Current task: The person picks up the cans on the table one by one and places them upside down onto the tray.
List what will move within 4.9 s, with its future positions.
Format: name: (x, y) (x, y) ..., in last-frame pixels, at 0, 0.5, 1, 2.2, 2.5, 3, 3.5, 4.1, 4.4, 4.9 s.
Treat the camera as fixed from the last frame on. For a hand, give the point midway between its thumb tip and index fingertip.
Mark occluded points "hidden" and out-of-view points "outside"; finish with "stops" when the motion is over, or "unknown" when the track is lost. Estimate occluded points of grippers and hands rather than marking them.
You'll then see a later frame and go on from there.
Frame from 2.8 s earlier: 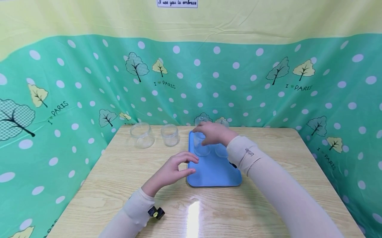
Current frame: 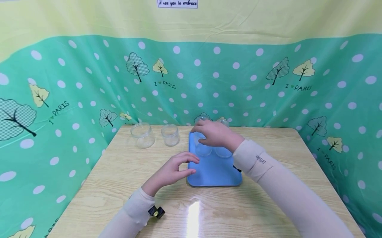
left hand: (195, 169) (195, 169) (195, 169) (194, 169) (195, 169) (195, 170) (194, 169) (194, 169) (194, 169) (189, 162)
right hand: (193, 138) (195, 141) (198, 142) (208, 151) (213, 157) (220, 163) (221, 165) (222, 165) (222, 166) (225, 164)

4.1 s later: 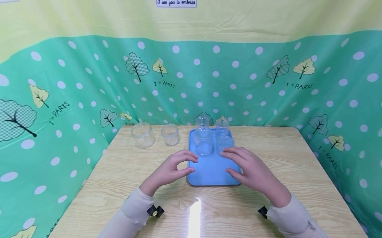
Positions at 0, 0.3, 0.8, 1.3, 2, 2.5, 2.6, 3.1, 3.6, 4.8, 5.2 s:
left hand: (194, 169) (194, 168) (189, 162) (188, 152) (183, 141) (181, 135) (181, 133) (179, 131) (174, 130) (173, 135) (173, 135)
right hand: (222, 164) (222, 165) (225, 163) (225, 164) (224, 166) (224, 167) (223, 168) (223, 171) (223, 174) unknown

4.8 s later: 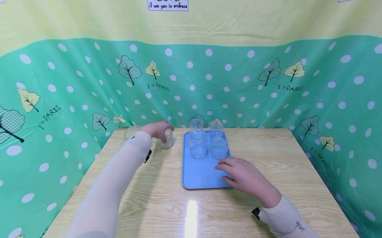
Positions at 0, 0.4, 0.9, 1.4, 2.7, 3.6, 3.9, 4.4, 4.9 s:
small clear plastic can: (166, 138) (166, 138) (166, 139) (167, 137) (162, 134) (171, 137) (173, 139) (178, 141) (183, 144)
left hand: (167, 137) (167, 138) (166, 137) (165, 135) (158, 133) (163, 138) (164, 141) (165, 143) (169, 148)

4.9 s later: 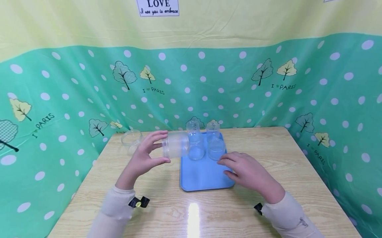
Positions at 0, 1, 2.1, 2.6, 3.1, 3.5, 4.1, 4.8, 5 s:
small clear plastic can: (175, 145) (181, 149) (193, 155) (195, 158) (200, 161) (203, 162) (205, 165) stops
left hand: (165, 150) (170, 154) (182, 161) (184, 163) (189, 166) (191, 167) (194, 170) stops
right hand: (219, 170) (223, 163) (225, 157) (223, 158) (218, 164) (215, 167) (211, 171) stops

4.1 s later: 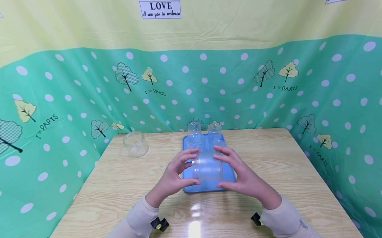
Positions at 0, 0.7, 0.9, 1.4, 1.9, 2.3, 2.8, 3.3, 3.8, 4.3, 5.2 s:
small clear plastic can: (207, 167) (208, 167) (208, 168) (208, 167) (208, 167) (209, 167) (210, 166) (210, 165) (211, 163) (212, 160) (216, 150)
left hand: (195, 172) (197, 172) (197, 173) (197, 173) (197, 172) (195, 171) (193, 170) (189, 168) (191, 169) (188, 170) (185, 166)
right hand: (213, 173) (213, 173) (213, 174) (213, 174) (213, 173) (213, 172) (214, 171) (215, 170) (216, 168) (217, 164) (220, 151)

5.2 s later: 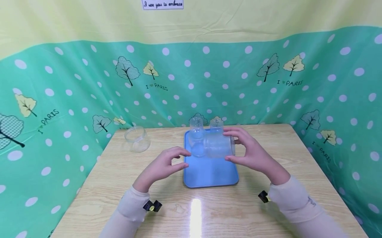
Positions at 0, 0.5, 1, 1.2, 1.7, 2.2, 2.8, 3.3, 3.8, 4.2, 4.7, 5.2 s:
small clear plastic can: (219, 146) (220, 147) (220, 150) (220, 152) (219, 155) (220, 158) (220, 162) (221, 165) (223, 166) stops
right hand: (222, 147) (220, 148) (218, 151) (217, 154) (216, 157) (217, 159) (217, 164) (216, 166) (217, 168) stops

